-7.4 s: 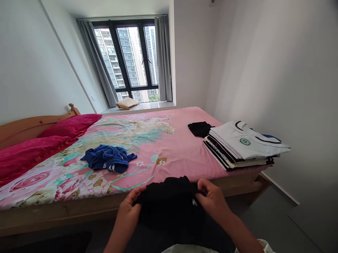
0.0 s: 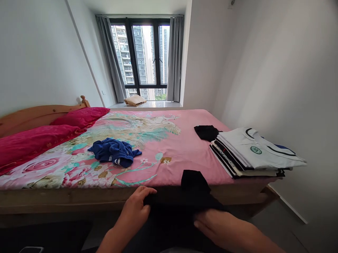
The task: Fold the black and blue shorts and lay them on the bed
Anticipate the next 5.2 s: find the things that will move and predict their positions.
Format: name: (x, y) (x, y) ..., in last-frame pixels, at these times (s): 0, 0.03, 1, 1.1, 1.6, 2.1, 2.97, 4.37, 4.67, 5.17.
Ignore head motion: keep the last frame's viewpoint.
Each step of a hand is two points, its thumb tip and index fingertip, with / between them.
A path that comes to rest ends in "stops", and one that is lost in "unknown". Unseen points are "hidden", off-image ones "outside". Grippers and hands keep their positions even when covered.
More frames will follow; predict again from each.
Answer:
black shorts with white lettering: (182, 204) (181, 204) (177, 172) (178, 175) (177, 167) (173, 167) (179, 187) (172, 202) (171, 204) (173, 202)
left hand: (143, 206)/(156, 192) (142, 206)/(155, 192) (142, 139)/(148, 137) (142, 138)/(148, 134) (144, 126)/(148, 120) (129, 140)/(136, 138) (136, 150)/(138, 146) (157, 179)/(153, 189) (169, 202)/(172, 201) (173, 207)/(173, 197)

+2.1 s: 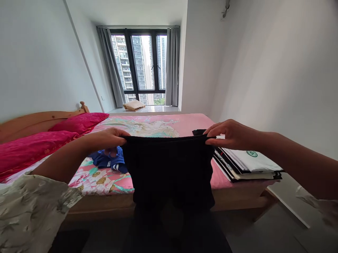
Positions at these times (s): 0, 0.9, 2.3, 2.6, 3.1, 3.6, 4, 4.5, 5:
black shorts with white lettering: (170, 172) (176, 191) (170, 208) (169, 209) (171, 207) (180, 215) (181, 211) (216, 187) (214, 171)
left hand: (127, 146)/(134, 145) (134, 157)/(137, 152) (155, 184)/(152, 195) (167, 208)/(171, 207) (171, 213)/(171, 203) (169, 226)/(175, 207) (200, 239)/(203, 228) (167, 190)/(170, 185) unknown

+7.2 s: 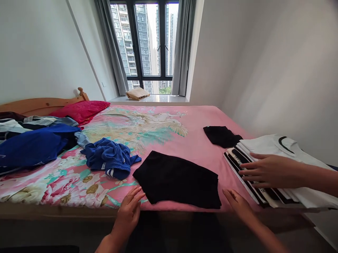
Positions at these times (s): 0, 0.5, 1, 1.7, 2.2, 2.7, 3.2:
black shorts with white lettering: (178, 181) (180, 180) (178, 177) (179, 178) (187, 178) (169, 172) (166, 172)
left hand: (139, 204)/(146, 196) (146, 162)/(147, 161) unknown
right hand: (224, 192)/(222, 192) (211, 183)/(210, 184) (209, 180)/(207, 181) (211, 179)/(209, 180) (218, 176)/(214, 174) (183, 157)/(189, 154) (186, 173)/(190, 174)

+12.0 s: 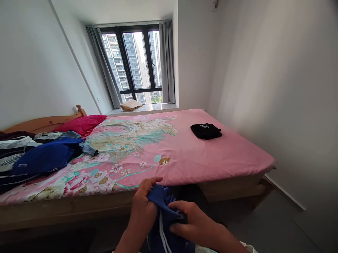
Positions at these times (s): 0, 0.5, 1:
blue shorts with white stripes: (164, 218) (177, 211) (174, 191)
left hand: (158, 188)/(161, 179) (157, 203)/(157, 205) (152, 186)/(154, 177)
right hand: (175, 224)/(168, 212) (197, 184)/(193, 181) (198, 170)/(194, 168)

